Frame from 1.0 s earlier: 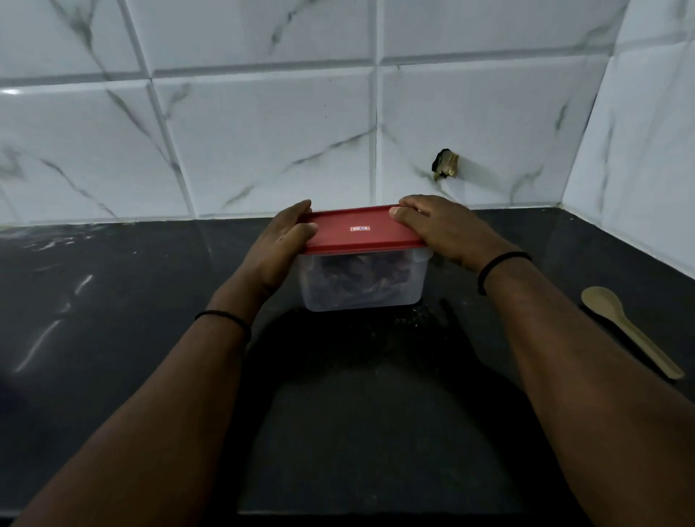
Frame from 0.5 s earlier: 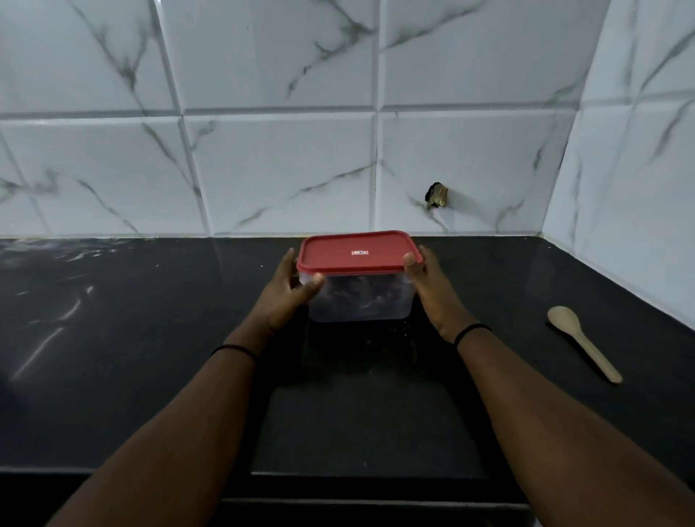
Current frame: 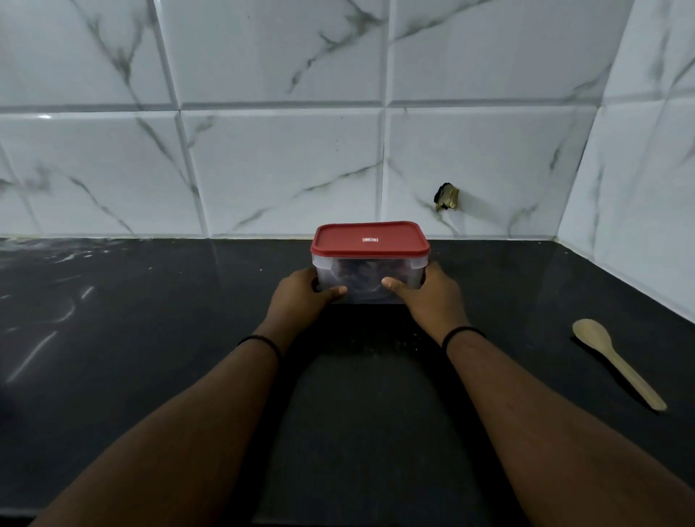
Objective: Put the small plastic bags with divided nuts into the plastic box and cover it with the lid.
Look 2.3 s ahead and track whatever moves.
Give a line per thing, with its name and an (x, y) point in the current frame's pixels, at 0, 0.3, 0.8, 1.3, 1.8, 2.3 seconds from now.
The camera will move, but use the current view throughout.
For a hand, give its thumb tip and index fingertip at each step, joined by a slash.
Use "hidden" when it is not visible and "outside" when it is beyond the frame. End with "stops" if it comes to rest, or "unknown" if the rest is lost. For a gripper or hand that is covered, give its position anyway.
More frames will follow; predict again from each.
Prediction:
clear plastic box with red lid: (370, 263) (370, 242) stops
wooden spoon: (616, 360) (616, 360) (616, 360) (616, 360) (603, 349) (414, 305)
left hand: (344, 287)/(332, 282) (347, 263)/(339, 256) (345, 267)/(334, 257) (357, 312)/(343, 302) (521, 339)/(503, 321) (346, 298)/(337, 289)
right hand: (382, 279)/(408, 269) (380, 253)/(403, 252) (383, 255)/(413, 251) (420, 290)/(428, 284) (630, 354)/(644, 351) (429, 299)/(419, 301)

